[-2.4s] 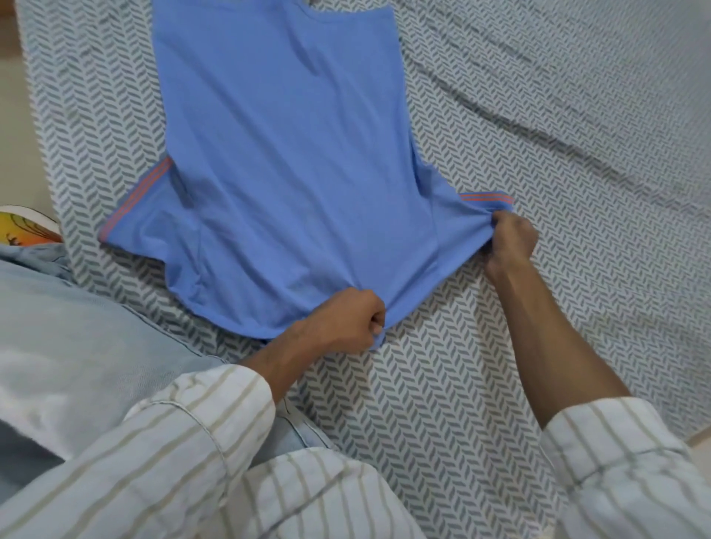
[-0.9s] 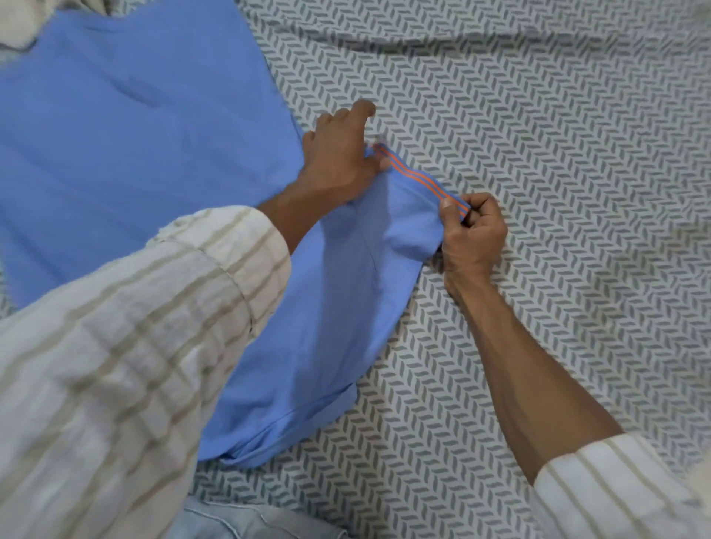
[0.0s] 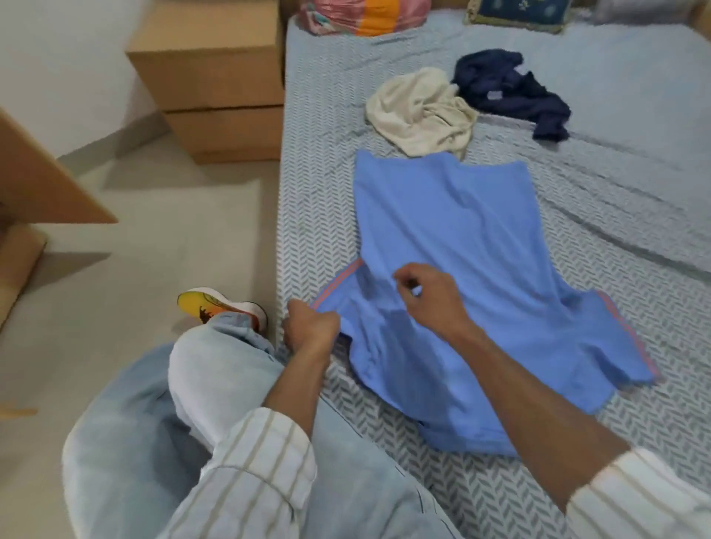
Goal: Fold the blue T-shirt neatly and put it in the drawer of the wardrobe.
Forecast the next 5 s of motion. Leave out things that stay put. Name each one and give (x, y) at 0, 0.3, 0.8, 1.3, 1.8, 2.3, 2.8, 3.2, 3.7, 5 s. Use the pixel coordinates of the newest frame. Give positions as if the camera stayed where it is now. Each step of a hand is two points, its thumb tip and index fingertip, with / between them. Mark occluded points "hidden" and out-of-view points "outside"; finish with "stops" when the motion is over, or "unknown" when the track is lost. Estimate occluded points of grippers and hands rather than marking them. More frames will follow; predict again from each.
blue polo T-shirt: (472, 287) (454, 278) (440, 277) (440, 271) (430, 265) (433, 270) (426, 270) (442, 264) (429, 264) (468, 275)
left hand: (333, 322)/(315, 315) (323, 314)/(315, 313) (281, 309)/(284, 298) (341, 287)/(350, 270) (336, 284)/(347, 289) (355, 272)/(343, 289) (333, 282)/(331, 279) (366, 264)/(370, 261) (371, 265)/(372, 259) (419, 282)/(426, 279)
right hand: (402, 288)/(394, 283) (328, 329)/(335, 317) (324, 358)/(320, 343) (374, 241)/(363, 239) (348, 176)/(359, 180) (351, 172)/(357, 176) (351, 166)/(356, 166) (388, 155)/(390, 157) (365, 165)/(370, 164) (431, 176)/(437, 167)

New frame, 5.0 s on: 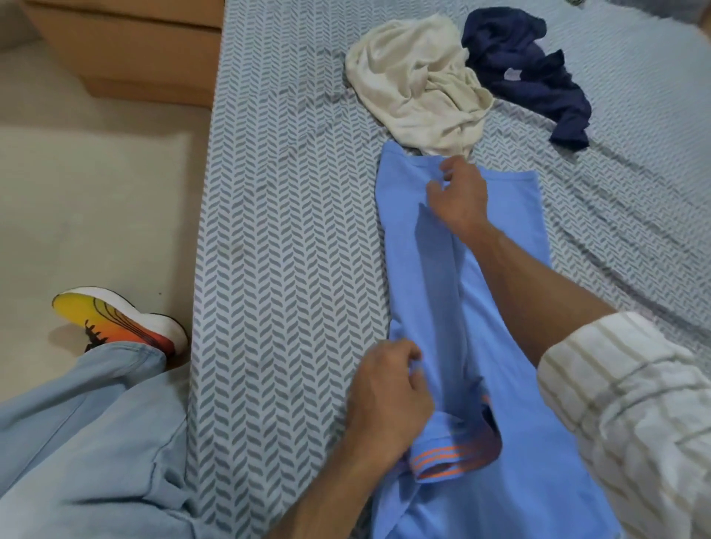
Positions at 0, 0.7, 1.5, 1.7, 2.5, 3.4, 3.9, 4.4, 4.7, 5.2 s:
blue polo T-shirt: (478, 345) (470, 350) (500, 390) (500, 395) (493, 387) (504, 391) (497, 372) (488, 372) (489, 378) (488, 385)
left hand: (417, 365)/(424, 352) (408, 408)/(394, 427) (415, 515)/(373, 527) (402, 538)/(368, 531) (410, 489)/(389, 492) (378, 456)/(377, 467) (401, 408)/(393, 421) (485, 415)/(480, 390) (468, 383)/(458, 354) (473, 334)/(481, 371)
right hand: (433, 183)/(441, 170) (375, 150)/(383, 153) (472, 462)/(492, 497) (476, 442)/(479, 470) (494, 449)/(524, 436) outside/(426, 533) outside (648, 464)/(661, 477) (656, 440)/(671, 455) (511, 479)/(515, 471)

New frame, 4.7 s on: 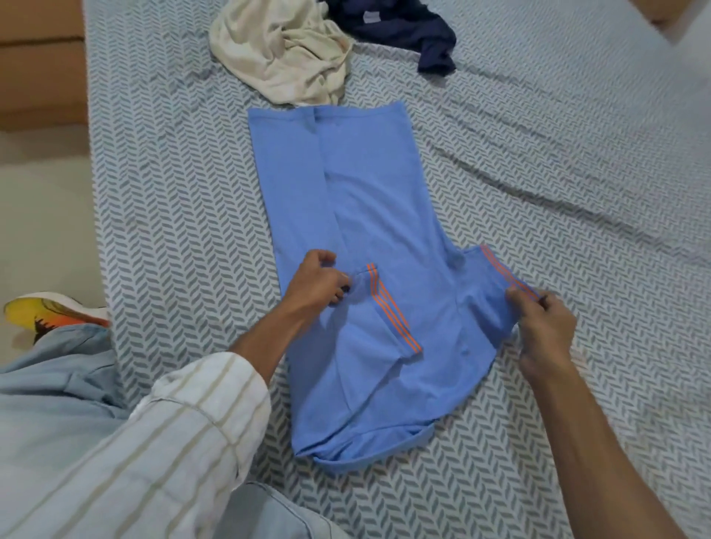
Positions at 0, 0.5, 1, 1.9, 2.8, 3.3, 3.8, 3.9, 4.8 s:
blue polo T-shirt: (367, 278) (346, 275) (341, 275) (350, 268) (341, 271) (343, 279) stops
left hand: (347, 284)/(338, 264) (340, 243)/(350, 269) (364, 267)/(346, 269) (353, 273)/(338, 271) (342, 266)/(329, 268) (342, 312)/(321, 286) (347, 328)/(303, 273) (341, 327)/(300, 274) (315, 334)/(320, 296)
right hand: (506, 292)/(514, 299) (359, 333)/(357, 325) (331, 364)/(335, 358) (340, 118)/(349, 112) (360, 212)/(362, 190) (440, 367)/(426, 339) (452, 403)/(434, 376) (450, 412)/(431, 390) (415, 405)/(419, 345)

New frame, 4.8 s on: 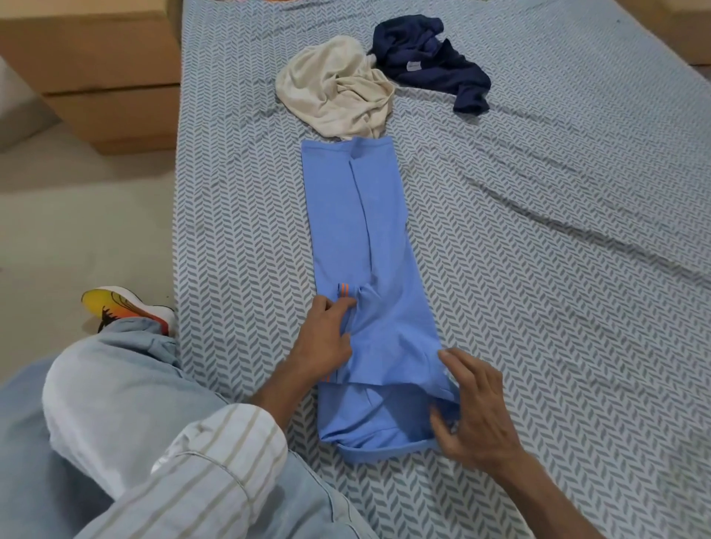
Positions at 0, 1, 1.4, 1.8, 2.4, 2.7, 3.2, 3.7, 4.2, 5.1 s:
blue polo T-shirt: (370, 291) (369, 289) (370, 291) (375, 293) (378, 289) (383, 283) (369, 278) (381, 299) (377, 297) (376, 310)
left hand: (344, 334)/(352, 301) (344, 333)/(355, 318) (316, 248)/(305, 237) (316, 168)/(306, 175) (303, 145)/(301, 145) (315, 151)/(311, 146) (312, 176)/(310, 177) (309, 229)/(304, 220) (320, 197)/(310, 206) (324, 205)/(318, 185)
right hand: (433, 407)/(439, 349) (416, 345)/(412, 340) (390, 203)/(406, 197) (370, 157)/(386, 164) (382, 135)/(388, 140) (384, 148)/(388, 149) (410, 177)/(411, 170) (418, 217)/(422, 223) (406, 196)/(412, 204) (415, 195)/(419, 187)

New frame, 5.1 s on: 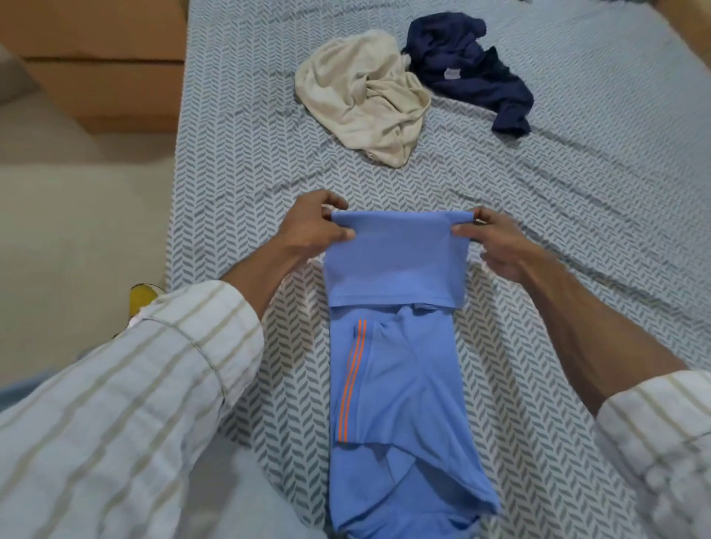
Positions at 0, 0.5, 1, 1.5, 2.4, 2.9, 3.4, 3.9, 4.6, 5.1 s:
blue polo T-shirt: (398, 367) (411, 435) (406, 432) (409, 436) (400, 431) (402, 431) (401, 425) (384, 320) (352, 371) (353, 384)
left hand: (349, 242)/(344, 217) (329, 435)/(352, 427) (353, 501)/(351, 487) (368, 345)/(354, 366) (396, 422)/(378, 372) (388, 403)/(380, 360) (369, 405)/(332, 386) (332, 338)/(323, 300) (280, 436)/(298, 437) (292, 431)/(306, 428)
right hand: (452, 235)/(460, 228) (515, 436)/(509, 425) (486, 512)/(484, 502) (449, 341)/(453, 368) (407, 408)/(406, 361) (414, 389)/(409, 347) (437, 404)/(451, 398) (441, 330)/(434, 296) (403, 401)/(389, 397) (411, 450)/(399, 444)

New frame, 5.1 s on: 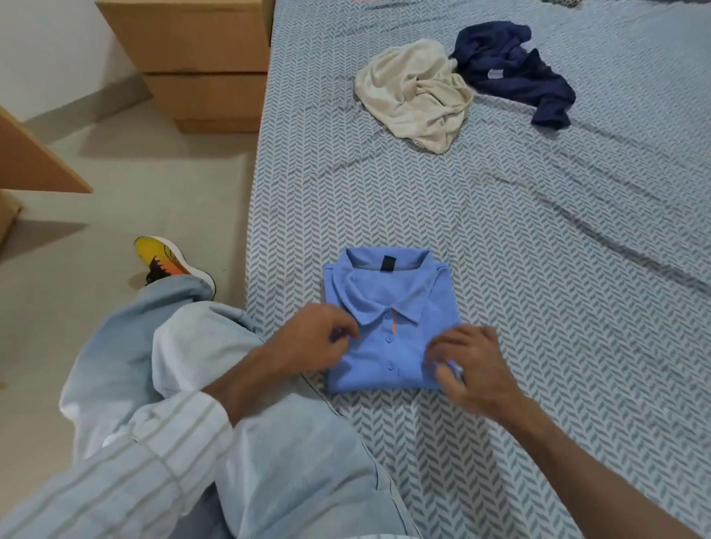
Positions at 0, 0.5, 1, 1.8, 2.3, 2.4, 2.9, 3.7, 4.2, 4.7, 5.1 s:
blue polo T-shirt: (391, 321) (390, 322) (389, 321) (391, 318) (390, 320) (391, 320) (393, 317) (149, 283) outside outside hidden
left hand: (343, 337)/(353, 341) (338, 269)/(355, 271) (343, 269)/(354, 270) (396, 302)/(385, 311) (332, 300)/(320, 301) (337, 301)/(322, 300) (361, 292)/(360, 273) (28, 314)/(31, 217) outside outside unknown
right hand: (438, 364)/(427, 363) (348, 286)/(363, 300) (362, 301)/(366, 297) (423, 272)/(414, 266) (428, 288)/(452, 303) (425, 292)/(438, 307) (430, 286)/(425, 275) (219, 231)/(210, 183) (40, 240)/(38, 203) outside unknown

